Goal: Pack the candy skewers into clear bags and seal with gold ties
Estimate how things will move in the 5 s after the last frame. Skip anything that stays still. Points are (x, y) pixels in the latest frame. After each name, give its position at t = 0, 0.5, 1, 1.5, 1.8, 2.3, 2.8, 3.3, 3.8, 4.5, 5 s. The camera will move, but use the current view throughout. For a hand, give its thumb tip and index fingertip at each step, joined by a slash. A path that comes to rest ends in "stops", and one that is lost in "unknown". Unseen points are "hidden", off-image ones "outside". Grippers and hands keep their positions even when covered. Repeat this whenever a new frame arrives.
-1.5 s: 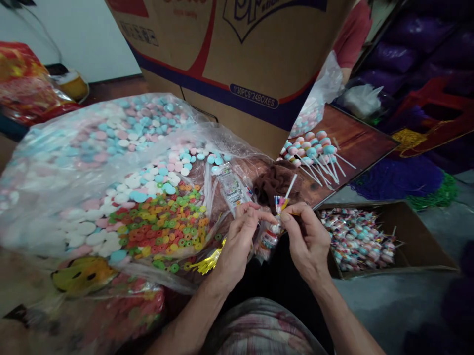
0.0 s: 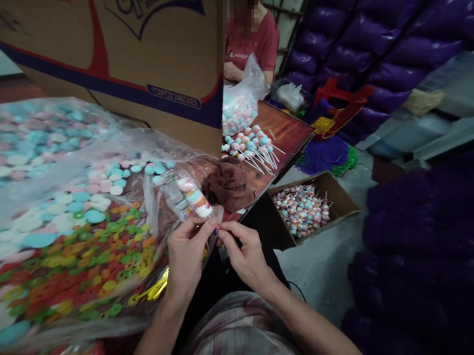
clear printed candy bag: hidden hidden (193, 218) (188, 219) (194, 211) (190, 210) (173, 208) (174, 208) (181, 209) (184, 211) (186, 215)
pastel marshmallow candy skewer: hidden hidden hidden hidden hidden hidden hidden (248, 158) (231, 206) (224, 211) (226, 212)
left hand: (216, 219)/(214, 221) (146, 223)/(150, 221) (195, 215)/(194, 221) (183, 214)/(179, 219) (177, 215)/(189, 216) (173, 207)/(174, 215) (154, 203)/(153, 211) (149, 205)/(151, 208) (156, 203)/(158, 208) (163, 204)/(167, 208) (165, 205)/(169, 209)
right hand: (219, 232)/(213, 235) (290, 215)/(289, 214) (231, 232)/(228, 233) (199, 217)/(206, 223) (204, 212)/(211, 221) (206, 204)/(216, 218) (237, 161)/(237, 165) (261, 159)/(257, 162) (265, 209)/(263, 210) (265, 211)/(260, 212) (262, 212)/(259, 211)

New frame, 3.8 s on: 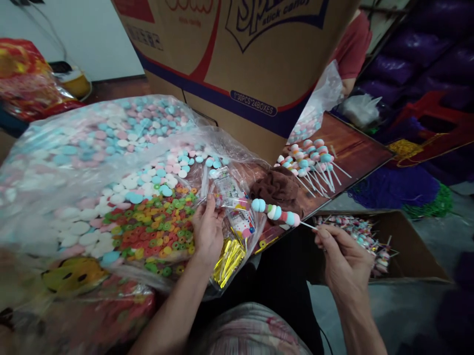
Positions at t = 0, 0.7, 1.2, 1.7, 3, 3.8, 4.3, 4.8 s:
pastel marshmallow candy skewer: (278, 214) (272, 217) (273, 220) (268, 218) (247, 221) (241, 217) (244, 221) (244, 214)
left hand: (216, 192)/(214, 196) (221, 194)/(221, 198) (223, 195)/(222, 199) (222, 196)/(221, 205) (235, 198)/(235, 199) (240, 201)/(244, 207) (237, 197)/(246, 207) (249, 206)/(251, 211)
right hand: (320, 231)/(316, 231) (323, 233)/(316, 233) (316, 232)/(311, 231) (305, 233)/(302, 233) (273, 249)/(268, 254) (260, 243)/(259, 252) (267, 246)/(265, 258) (263, 244)/(258, 247)

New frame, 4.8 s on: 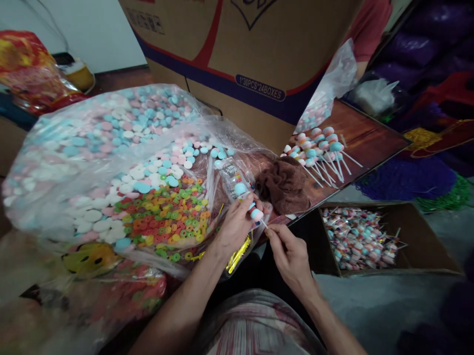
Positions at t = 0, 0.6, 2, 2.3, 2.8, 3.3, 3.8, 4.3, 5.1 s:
clear printed candy bag: (240, 190) (238, 190) (246, 201) (247, 202) (247, 203) (249, 202) (243, 200) (243, 196) (245, 192)
pastel marshmallow candy skewer: (250, 203) (248, 203) (259, 213) (261, 213) (257, 212) (261, 211) (252, 209) (251, 209) (253, 203)
left hand: (255, 194)/(256, 200) (252, 193)/(258, 202) (257, 195)/(257, 204) (258, 198)/(259, 205) (253, 196)/(255, 203) (254, 197)/(255, 202) (247, 194)/(251, 201) (258, 197)/(259, 208) (260, 198)/(269, 205)
right hand: (269, 232)/(264, 235) (269, 232)/(261, 233) (258, 218)/(264, 210) (263, 218)/(264, 216) (261, 221)/(258, 213) (269, 216)/(265, 214) (260, 227)/(258, 209) (267, 234)/(261, 241) (267, 227)/(262, 230)

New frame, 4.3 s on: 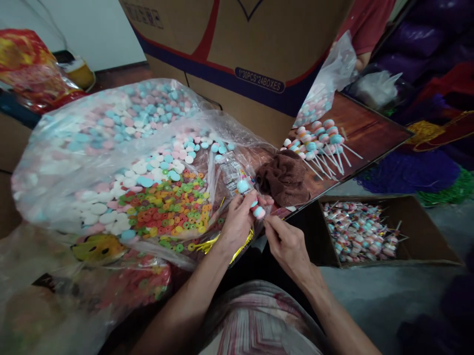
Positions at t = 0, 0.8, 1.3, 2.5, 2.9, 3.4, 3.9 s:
left hand: (258, 188)/(259, 199) (260, 188)/(269, 196) (244, 176)/(252, 182) (238, 184)/(249, 187) stops
right hand: (267, 224)/(262, 231) (267, 217)/(262, 221) (270, 221)/(266, 225) (270, 222)/(258, 201) (270, 223)/(255, 201) (267, 220)/(261, 199) (264, 222)/(252, 203)

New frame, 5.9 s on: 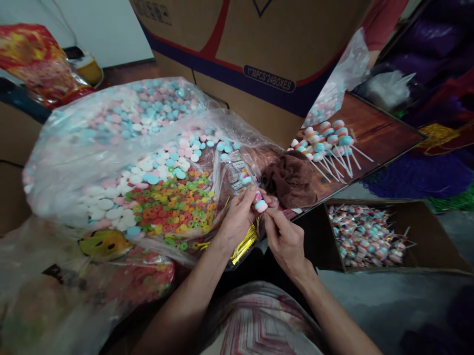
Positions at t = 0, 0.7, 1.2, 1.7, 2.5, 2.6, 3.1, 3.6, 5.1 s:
left hand: (257, 183)/(265, 194) (251, 182)/(253, 186) (251, 184)/(254, 186) (250, 185)/(255, 190) (258, 197)/(260, 192) (257, 197)/(260, 192) (255, 196)/(259, 194) (257, 196)/(259, 193) (240, 179)/(249, 190)
right hand: (268, 216)/(262, 214) (265, 218)/(257, 204) (265, 216)/(260, 204) (268, 208)/(266, 198) (272, 208)/(268, 197) (271, 209)/(269, 198) (268, 211)/(266, 197) (268, 212)/(265, 198) (267, 210)/(261, 198)

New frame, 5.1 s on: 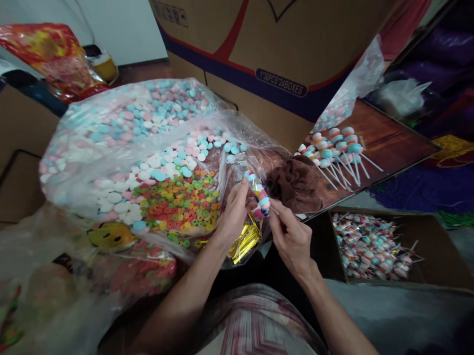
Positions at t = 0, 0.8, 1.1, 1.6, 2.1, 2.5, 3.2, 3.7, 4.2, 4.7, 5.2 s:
clear printed candy bag: (257, 190) (248, 190) (248, 191) (250, 194) (251, 192) (249, 191) (254, 186) (252, 187) (251, 185) (258, 179) (261, 188)
pastel marshmallow candy skewer: (259, 193) (251, 195) (252, 195) (253, 196) (254, 195) (252, 195) (256, 189) (253, 190) (252, 188) (259, 181) (261, 188)
left hand: (247, 180)/(255, 193) (253, 181)/(259, 190) (259, 184)/(259, 192) (261, 186)/(261, 193) (265, 188)/(266, 194) (256, 184)/(262, 192) (256, 182)/(265, 189) (258, 184)/(262, 190) (265, 189)/(264, 196) (269, 193)/(273, 193) (260, 193)/(261, 191)
right hand: (272, 214)/(266, 201) (265, 218)/(257, 204) (269, 211)/(262, 203) (265, 211)/(264, 200) (264, 208)/(263, 206) (266, 217)/(260, 212) (267, 212)/(262, 206) (263, 211)/(258, 206) (262, 208)/(257, 211) (269, 198)/(264, 204) (271, 206)/(265, 204)

